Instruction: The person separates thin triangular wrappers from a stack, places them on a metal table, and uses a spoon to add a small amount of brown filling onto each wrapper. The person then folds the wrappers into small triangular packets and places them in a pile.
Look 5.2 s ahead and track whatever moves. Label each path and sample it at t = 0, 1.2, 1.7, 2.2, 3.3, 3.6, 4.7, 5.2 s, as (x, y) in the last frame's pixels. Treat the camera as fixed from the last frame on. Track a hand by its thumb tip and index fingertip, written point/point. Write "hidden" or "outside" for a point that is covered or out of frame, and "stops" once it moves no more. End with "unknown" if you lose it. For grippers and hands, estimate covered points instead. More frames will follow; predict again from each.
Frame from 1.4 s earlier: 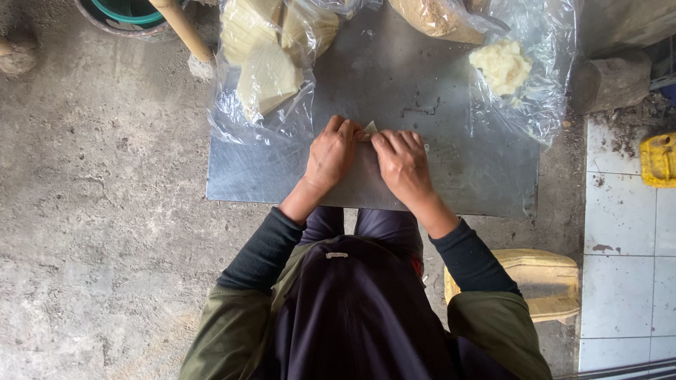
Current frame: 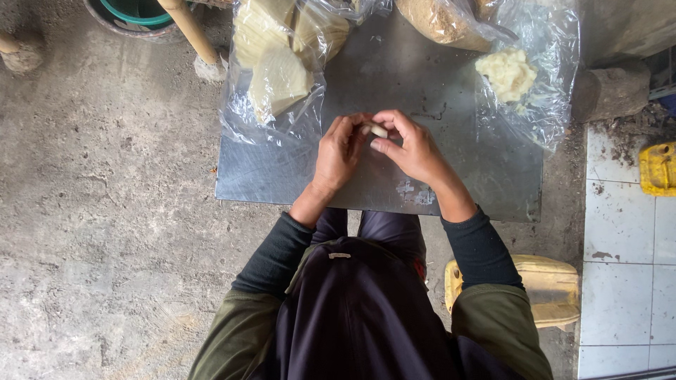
stack of triangular wrappers: (279, 80) (279, 80) (277, 70) (276, 75) (267, 154) (345, 186) (363, 157) (364, 165)
left hand: (367, 128)/(366, 115) (270, 116)/(269, 102) (307, 98)/(282, 71) (293, 84)/(283, 70) (242, 144)/(251, 136) (323, 171)/(337, 165) (350, 155)/(354, 154) (360, 167)/(357, 161)
right hand: (373, 143)/(376, 118) (355, 138)/(351, 121) (429, 214)/(427, 200) (397, 218)/(396, 207) (380, 221)/(378, 209) (378, 206)/(376, 161) (359, 175)/(372, 150) (374, 172)/(377, 166)

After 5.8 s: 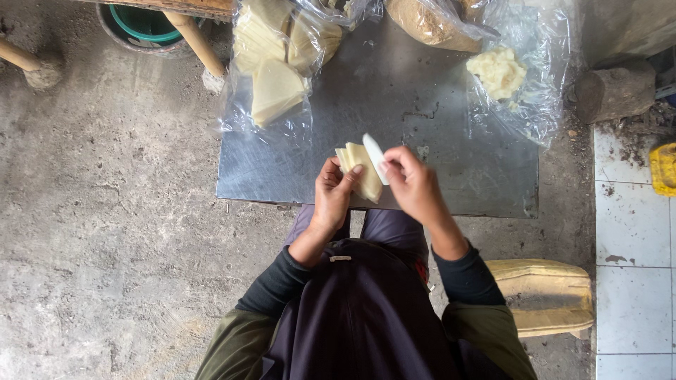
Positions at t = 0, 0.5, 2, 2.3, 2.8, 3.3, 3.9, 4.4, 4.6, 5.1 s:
stack of triangular wrappers: (360, 171) (343, 164) (352, 159) stops
thin triangular wrapper: (375, 157) (383, 34) (361, 71) stops
thin triangular wrapper: hidden hidden hidden hidden (374, 131) (361, 73) stops
left hand: (356, 168)/(352, 163) (333, 162)/(332, 155) (342, 162)/(344, 162) (345, 164)/(344, 162) (341, 161)/(336, 152) (345, 162)/(340, 155) stops
right hand: (381, 167)/(382, 163) (390, 50)/(386, 45) (351, 177)/(360, 152) (358, 168)/(362, 155) (385, 122)/(379, 118) (369, 74)/(363, 71) (364, 87)/(356, 82) (365, 87)/(357, 83) (365, 96)/(363, 83) (351, 181)/(360, 155)

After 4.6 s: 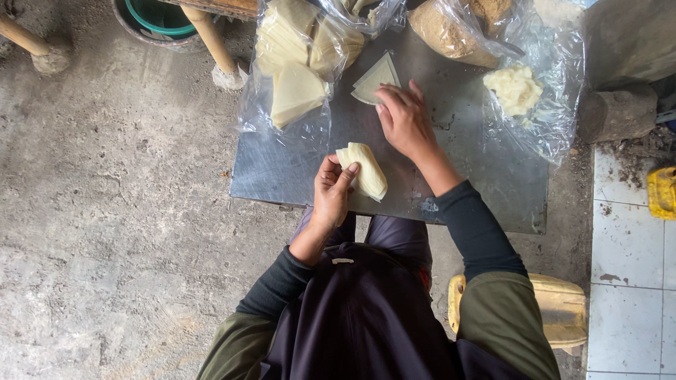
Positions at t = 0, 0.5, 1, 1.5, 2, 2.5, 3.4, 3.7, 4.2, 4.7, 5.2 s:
thin triangular wrapper: hidden hidden hidden hidden hidden hidden (393, 126) (381, 84) (376, 90) stops
left hand: (353, 166)/(350, 161) (352, 167)/(351, 161) (357, 169)/(354, 162) (364, 175)/(358, 163) (367, 179)/(361, 163) (363, 175)/(359, 162) stops
right hand: (379, 104)/(377, 91) (360, 188)/(372, 162) (371, 181)/(375, 175) (379, 175)/(379, 174) (377, 179)/(376, 179) (374, 192)/(377, 184) (405, 123)/(407, 120) (383, 82)/(386, 81) (374, 106)/(374, 103) (377, 130)/(379, 123) (374, 171)/(373, 163)

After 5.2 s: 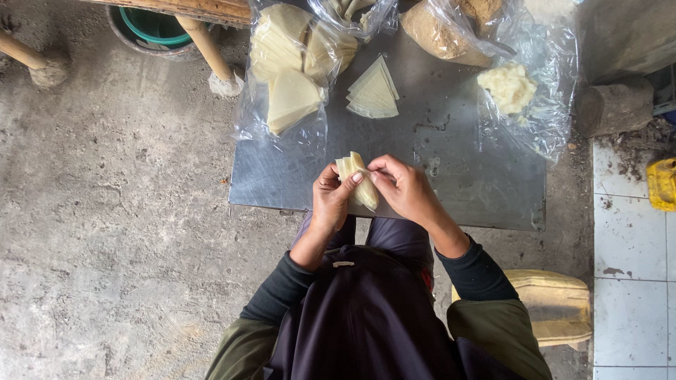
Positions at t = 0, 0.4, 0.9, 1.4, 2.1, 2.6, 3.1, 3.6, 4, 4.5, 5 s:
thin triangular wrapper: hidden (385, 149) (366, 169) (402, 136) (375, 105) (372, 104) (398, 90) (397, 99) (382, 89) (372, 101) (372, 105)
right hand: (372, 174)/(371, 166) (399, 142)/(393, 138) (374, 173)/(371, 157) (408, 123)/(404, 119) (385, 111)/(380, 105) (376, 102)/(369, 101) (406, 78)/(403, 74) (399, 79)/(399, 81) (377, 92)/(379, 90) (374, 115)/(370, 109) (369, 120)/(368, 107)

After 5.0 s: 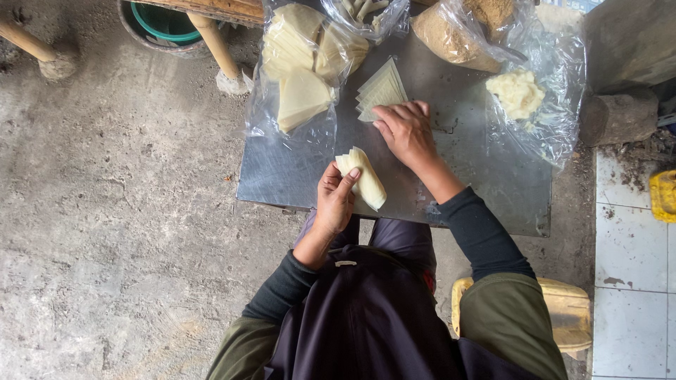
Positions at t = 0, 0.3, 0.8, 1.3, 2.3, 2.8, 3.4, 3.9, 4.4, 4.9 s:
stack of triangular wrappers: (362, 177) (367, 176) (362, 178) (363, 184) (366, 180) (366, 175) (358, 163) (359, 170) (364, 167) (368, 170)
thin triangular wrapper: hidden hidden hidden (382, 177) (382, 110) stops
left hand: (354, 171)/(354, 164) (353, 169)/(358, 167) (360, 175)/(360, 170) (364, 177)/(364, 173) (360, 172)/(361, 166) (359, 168)/(360, 162) (352, 158)/(353, 152) (365, 167)/(359, 155) (371, 165)/(366, 156) (372, 164)/(369, 159)
right hand: (376, 122)/(375, 109) (382, 164)/(381, 156) (370, 188)/(378, 171) (383, 180)/(380, 175) (384, 120)/(381, 115) (379, 127)/(377, 120) (363, 177)/(370, 159) (375, 174)/(373, 164) (377, 174)/(376, 169) (384, 169)/(381, 167)

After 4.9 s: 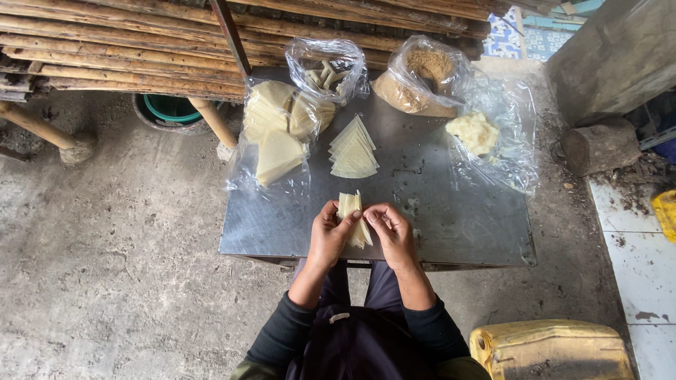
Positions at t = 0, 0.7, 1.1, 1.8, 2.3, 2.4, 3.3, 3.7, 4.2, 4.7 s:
stack of triangular wrappers: (354, 217) (354, 222) (355, 222) (356, 218) (356, 221) (356, 221) (336, 213) stops
thin triangular wrapper: hidden (366, 215) (366, 216) (369, 208) (370, 214) (370, 214) (381, 125) (357, 161) stops
left hand: (357, 212)/(354, 207) (360, 215)/(356, 209) (359, 214)/(355, 210) (363, 218)/(355, 207) (359, 217)/(356, 212) (359, 218)/(356, 212) (325, 209)/(318, 199) stops
right hand: (369, 215)/(366, 213) (374, 215)/(368, 213) (372, 219)/(368, 215) (367, 225)/(369, 220) (374, 223)/(372, 221) (375, 219)/(373, 216) (382, 138)/(380, 135) (362, 172)/(359, 168) (359, 182)/(352, 176) (356, 183)/(352, 175)

